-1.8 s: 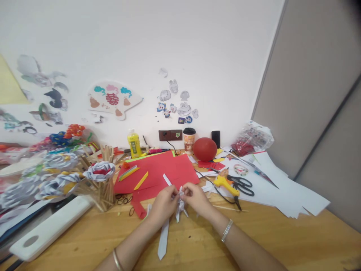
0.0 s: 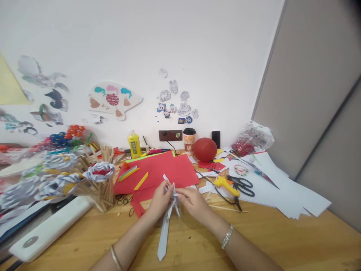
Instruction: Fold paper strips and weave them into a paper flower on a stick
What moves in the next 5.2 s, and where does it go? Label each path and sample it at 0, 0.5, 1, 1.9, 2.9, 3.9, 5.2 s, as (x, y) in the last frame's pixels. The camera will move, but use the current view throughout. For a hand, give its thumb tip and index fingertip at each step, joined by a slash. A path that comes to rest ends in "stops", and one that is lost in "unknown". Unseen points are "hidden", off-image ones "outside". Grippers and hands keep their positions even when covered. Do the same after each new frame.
white woven paper flower on a stick: (174, 199) (174, 201) (172, 201) (180, 198) (180, 197) (182, 207) (182, 206)
left hand: (175, 185)/(172, 191) (175, 185)/(174, 192) (173, 184)/(171, 191) (180, 190)/(181, 183) (180, 191)/(177, 191) (183, 198)/(180, 198) (182, 202)/(178, 200)
right hand: (179, 197)/(173, 194) (177, 198)/(173, 200) (172, 208)/(169, 200) (184, 189)/(181, 186) (183, 191)/(182, 189) (181, 201)/(183, 198) (183, 201)/(185, 198)

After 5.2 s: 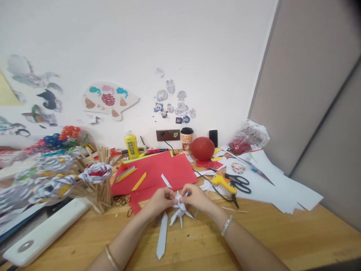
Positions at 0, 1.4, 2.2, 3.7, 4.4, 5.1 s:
white woven paper flower on a stick: (180, 205) (181, 206) (175, 203) (171, 202) (172, 200) (176, 200)
left hand: (180, 202)/(177, 200) (178, 201)/(178, 204) (176, 188)/(173, 192) (172, 186)/(172, 193) (173, 185)/(172, 192) (177, 189)/(174, 184)
right hand: (181, 200)/(183, 197) (181, 200)/(180, 199) (177, 197)/(175, 199) (172, 206)/(169, 201) (174, 202)/(170, 198) (178, 195)/(177, 190)

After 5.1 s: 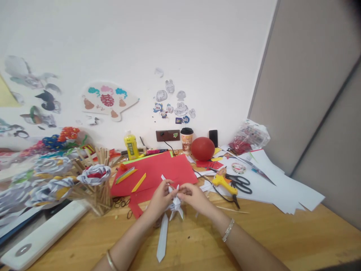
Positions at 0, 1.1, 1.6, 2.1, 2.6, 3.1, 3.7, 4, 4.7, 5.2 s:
white woven paper flower on a stick: (176, 201) (178, 198) (178, 194) (178, 197) (180, 200) (183, 205) (180, 202) (179, 196) (179, 191) (181, 207)
left hand: (178, 190)/(174, 185) (179, 191)/(177, 190) (176, 192)/(176, 188) (177, 191)/(177, 191) (180, 192)/(179, 192) (183, 196)/(180, 196) (179, 193)/(178, 196) (176, 194)/(179, 195) (174, 197)/(180, 198) (182, 204)/(179, 200)
right hand: (178, 196)/(177, 191) (181, 191)/(178, 189) (181, 190)/(177, 187) (182, 191)/(180, 190) (182, 190)/(181, 189) (181, 195)/(184, 194) (181, 193)/(182, 191) (181, 192)/(181, 190) (183, 192)/(181, 195) (182, 202)/(184, 196)

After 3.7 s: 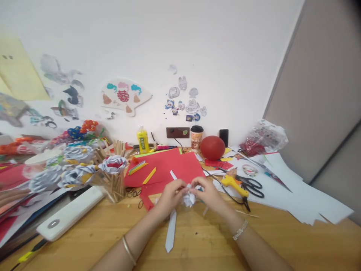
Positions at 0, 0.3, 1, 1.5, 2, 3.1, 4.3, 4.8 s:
white woven paper flower on a stick: (189, 197) (189, 192) (189, 187) (190, 203) (189, 205) (188, 198) (185, 196) (183, 194)
left hand: (188, 189)/(187, 192) (185, 189)/(188, 191) (184, 192)/(189, 194) (191, 200)/(187, 195) (188, 201)/(185, 198) (187, 189)/(186, 189) (186, 186)/(181, 189) (184, 183)/(180, 187)
right hand: (190, 189)/(191, 187) (190, 188)/(191, 187) (193, 188)/(190, 191) (191, 198)/(192, 193) (190, 200)/(189, 196) (192, 193)/(189, 194) (189, 198)/(182, 188) (189, 197)/(183, 187)

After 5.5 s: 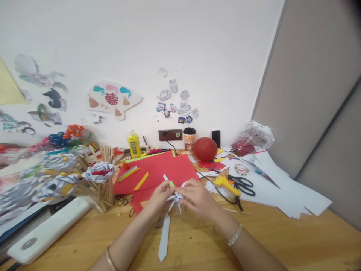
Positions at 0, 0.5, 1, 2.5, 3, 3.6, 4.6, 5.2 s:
white woven paper flower on a stick: (177, 197) (177, 200) (177, 208) (180, 198) (180, 198) (181, 199) (184, 208) (182, 207)
left hand: (179, 187)/(174, 188) (180, 190)/(176, 191) (171, 179)/(177, 192) (180, 192)/(178, 193) (179, 192)/(177, 191) (180, 192)/(177, 192) (185, 199)/(180, 200) (181, 201)/(179, 201)
right hand: (179, 202)/(173, 190) (179, 201)/(174, 194) (181, 196)/(179, 195) (182, 192)/(183, 191) (183, 191)/(183, 190) (182, 192)/(184, 191) (183, 202)/(185, 198) (183, 202)/(186, 197)

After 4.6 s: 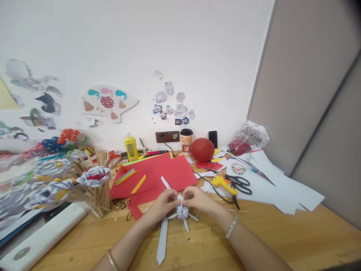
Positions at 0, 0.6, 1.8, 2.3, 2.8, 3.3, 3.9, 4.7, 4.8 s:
white woven paper flower on a stick: (182, 209) (180, 208) (181, 203) (177, 204) (174, 202) (172, 199) (172, 199) (175, 205) (175, 205)
left hand: (182, 200)/(178, 201) (179, 203)/(177, 202) (178, 196)/(179, 193) (177, 190)/(174, 195) (173, 187)/(171, 193) (170, 185)/(168, 189) (173, 185)/(170, 192) (178, 192)/(174, 199) (178, 192)/(174, 199)
right hand: (180, 203)/(183, 200) (181, 203)/(184, 199) (184, 198)/(182, 198) (180, 200)/(176, 201) (178, 198)/(172, 200) (174, 206)/(170, 194) (176, 205)/(174, 198) (174, 212)/(180, 203) (174, 212)/(179, 203)

